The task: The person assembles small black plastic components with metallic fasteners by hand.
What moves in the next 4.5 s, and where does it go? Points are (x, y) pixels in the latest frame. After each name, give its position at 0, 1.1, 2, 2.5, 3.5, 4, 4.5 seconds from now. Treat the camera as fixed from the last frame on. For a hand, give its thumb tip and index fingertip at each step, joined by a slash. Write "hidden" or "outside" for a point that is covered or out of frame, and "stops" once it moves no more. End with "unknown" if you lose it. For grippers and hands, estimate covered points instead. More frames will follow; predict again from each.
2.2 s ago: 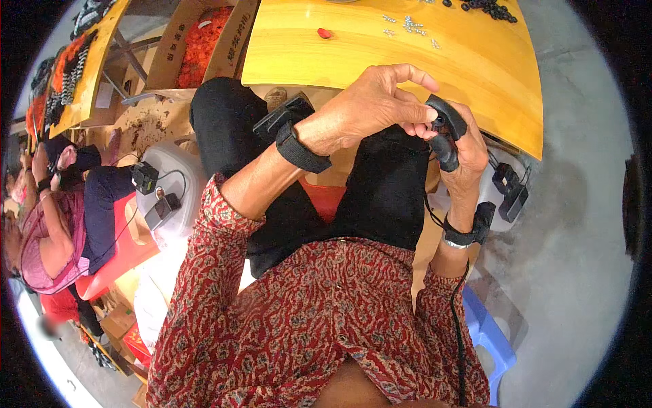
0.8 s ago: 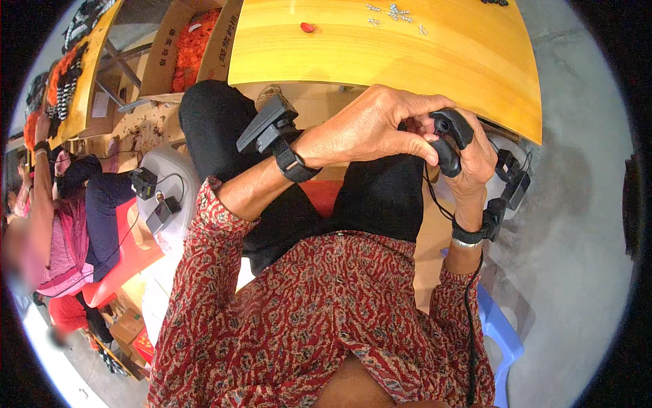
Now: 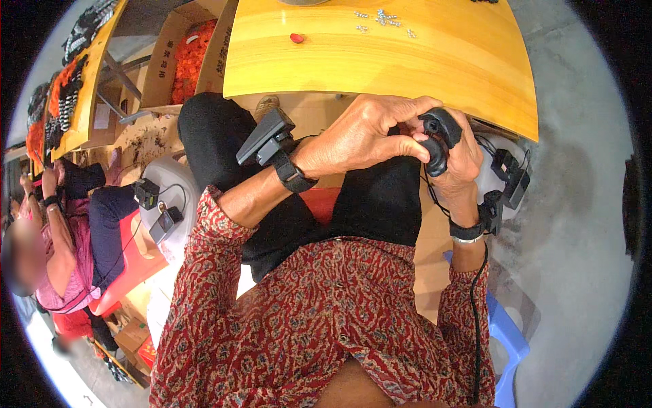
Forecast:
round black plastic cap: (432, 125) (434, 139) (434, 145) (435, 138) (405, 66) (396, 60) (395, 59)
left hand: (423, 159)/(440, 105) (426, 178)/(444, 118) (426, 177)/(446, 126) (431, 164)/(449, 123) (397, 70)/(407, 58) (389, 61)/(400, 52) (388, 62)/(397, 54)
right hand: (411, 137)/(432, 114) (419, 152)/(433, 128) (415, 155)/(433, 132) (421, 147)/(436, 127) (410, 84)/(423, 70) (401, 77)/(413, 64) (402, 76)/(413, 62)

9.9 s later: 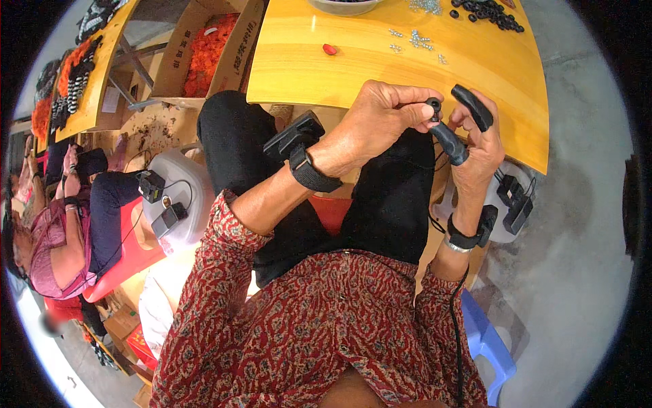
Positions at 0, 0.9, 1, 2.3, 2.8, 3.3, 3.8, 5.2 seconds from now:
round black plastic cap: (433, 105) (440, 119) (439, 120) (451, 128) (452, 133) (455, 137) (457, 147) (446, 124)
small black plastic insert: (435, 117) (439, 130) (438, 130) hidden hidden hidden hidden (445, 135)
left hand: (432, 110)/(438, 101) (438, 119)/(444, 123) (438, 119)/(443, 123) (439, 165)/(452, 106) (445, 162)/(456, 112) (443, 166)/(465, 115) (450, 176)/(467, 125) (437, 121)/(447, 111)
right hand: (435, 122)/(456, 97) (426, 139)/(440, 105) (425, 140)/(439, 106) (437, 139)/(452, 116) (435, 142)/(451, 121) (438, 144)/(454, 125) (442, 152)/(458, 136) (432, 136)/(448, 108)

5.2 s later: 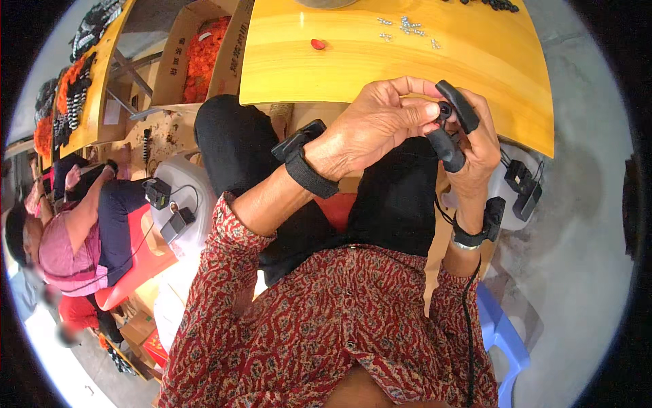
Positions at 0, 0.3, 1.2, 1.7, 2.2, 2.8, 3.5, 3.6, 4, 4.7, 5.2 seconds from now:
round black plastic cap: (443, 109) (432, 90) (371, 35) (376, 42) (435, 103) (434, 108) (434, 102) (431, 103) (430, 97) (426, 84) (430, 88)
small black plastic insert: (442, 120) (434, 102) hidden hidden (383, 54) stops
small black plastic insert: hidden hidden hidden hidden hidden hidden (494, 27) (492, 27) (485, 41) (457, 87) (441, 94)
left hand: (433, 107)/(444, 95) (423, 90)/(437, 78) (357, 39)/(372, 30) (365, 43)/(376, 31) (422, 101)/(438, 91) (423, 107)/(440, 97) (423, 100)/(439, 91) (423, 101)/(439, 92) (416, 98)/(430, 88) (416, 84)/(428, 76) (420, 87)/(433, 80)
right hand: (430, 123)/(445, 92) (430, 106)/(452, 84) (407, 66)/(413, 54) (399, 66)/(406, 53) (517, 33)/(517, 30) (502, 18)/(503, 18) (501, 36)/(500, 32) (498, 33)/(498, 29) (493, 28)/(496, 27) (463, 99)/(468, 83) (443, 108)/(453, 91)

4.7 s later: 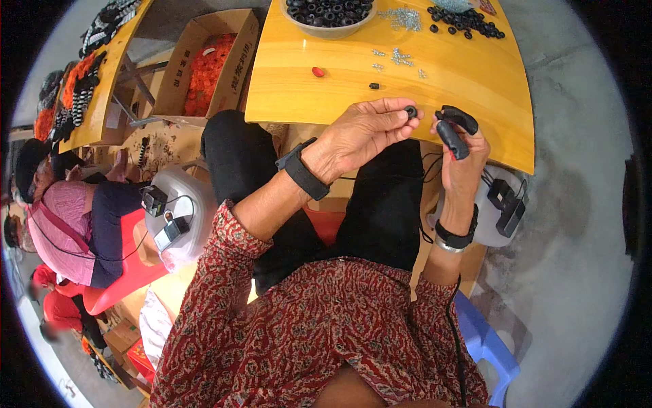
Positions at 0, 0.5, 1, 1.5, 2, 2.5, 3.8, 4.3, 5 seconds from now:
round black plastic cap: (411, 112) (414, 116) (417, 118) (417, 121) (417, 121) (417, 120) (420, 124) (421, 125) (423, 129)
small black plastic insert: (439, 114) (424, 120) (428, 124) (430, 128) (433, 132) (428, 135) (425, 132) (423, 133) (425, 138)
left hand: (401, 112)/(413, 105) (405, 115)/(417, 108) (408, 118)/(421, 111) (407, 118)/(422, 111) (409, 121)/(423, 114) (405, 118)/(418, 110) (411, 124)/(422, 115) (412, 124)/(422, 115) (416, 129)/(426, 122)
right hand: (444, 124)/(449, 110) (425, 133)/(435, 118) (431, 136)/(439, 120) (433, 139)/(441, 121) (435, 144)/(441, 126) (427, 148)/(437, 131) (426, 145)/(437, 133) (426, 145)/(437, 133) (429, 146)/(442, 130)

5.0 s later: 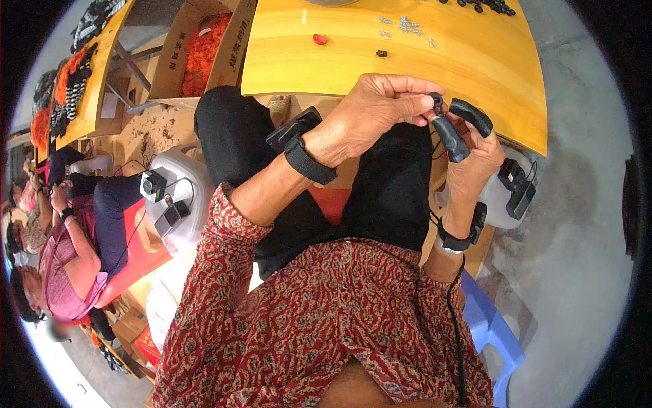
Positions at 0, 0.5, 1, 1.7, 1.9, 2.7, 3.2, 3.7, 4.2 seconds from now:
round black plastic cap: (436, 100) (436, 104) (436, 105) (439, 116) stops
small black plastic insert: (438, 110) (438, 115) (437, 118) (440, 128) stops
left hand: (430, 100)/(439, 93) (434, 109)/(440, 98) (435, 111)/(441, 100) (438, 123)/(451, 115) (437, 125)/(451, 116) (435, 117)/(445, 118) (434, 119)/(439, 126) stops
right hand: (442, 119)/(457, 102) (438, 125)/(457, 106) (436, 127)/(454, 106) (430, 132)/(452, 102) (428, 135)/(450, 98) (430, 136)/(445, 102) (428, 141)/(441, 110) (428, 142)/(439, 116) (429, 136)/(438, 106)

